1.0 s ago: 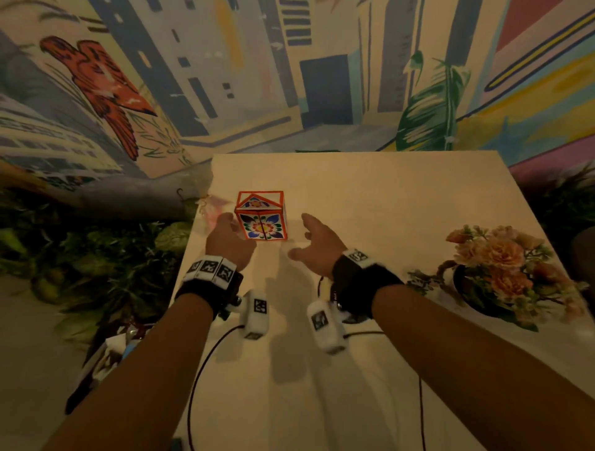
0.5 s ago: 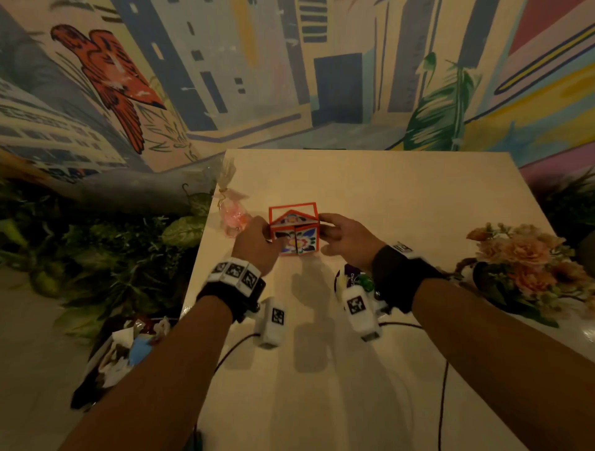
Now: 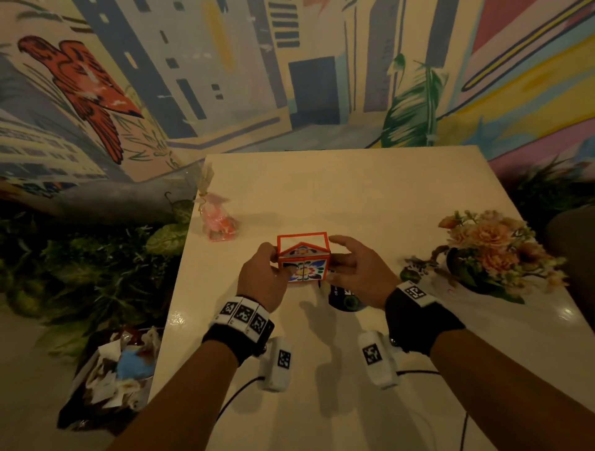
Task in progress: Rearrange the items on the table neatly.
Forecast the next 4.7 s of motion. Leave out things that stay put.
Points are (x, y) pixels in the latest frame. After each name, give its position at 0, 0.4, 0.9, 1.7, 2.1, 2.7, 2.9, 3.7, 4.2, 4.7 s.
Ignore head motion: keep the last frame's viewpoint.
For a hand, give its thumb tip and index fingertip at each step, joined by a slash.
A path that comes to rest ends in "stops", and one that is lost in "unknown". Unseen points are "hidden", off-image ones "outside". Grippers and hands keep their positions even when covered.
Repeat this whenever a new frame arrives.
pink cellophane gift bag: (217, 218) (217, 218) (217, 218) (215, 217) (223, 222) (235, 263) (238, 265) (244, 267) (245, 271) (255, 263)
left hand: (291, 265)/(281, 259) (291, 271)/(279, 266) (288, 276)/(274, 270) (224, 226)/(195, 215) (230, 220)/(215, 216) (244, 263)/(227, 251) (247, 266)/(228, 254) (250, 267)/(239, 256) (250, 269)/(228, 259) (317, 281)/(314, 224)
right hand: (327, 277)/(330, 237) (323, 263)/(320, 235) (319, 269)/(317, 240) (335, 280)/(334, 249) (347, 301)/(346, 278) (304, 275)/(305, 222) (302, 278)/(301, 224) (296, 276)/(292, 243) (305, 274)/(303, 225) (409, 324)/(399, 300)

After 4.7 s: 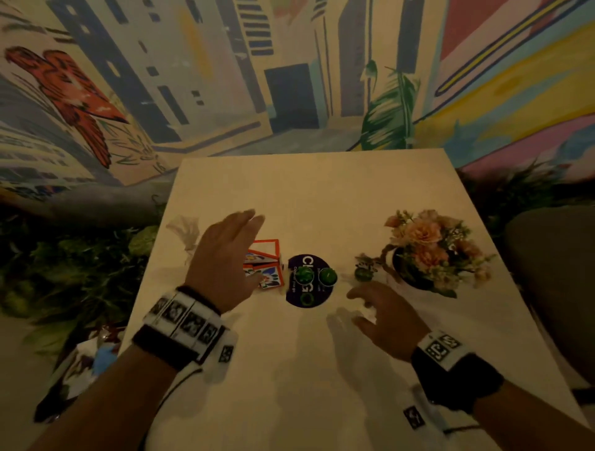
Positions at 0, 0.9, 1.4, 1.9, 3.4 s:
left hand: (262, 276)/(259, 223) (332, 287)/(335, 265) (337, 278)/(338, 259) (316, 278)/(315, 256) (432, 334)/(396, 278)
right hand: (352, 318)/(345, 295) (361, 300)/(374, 278) (353, 281)/(358, 265) (352, 291)/(366, 267) (433, 305)/(426, 276)

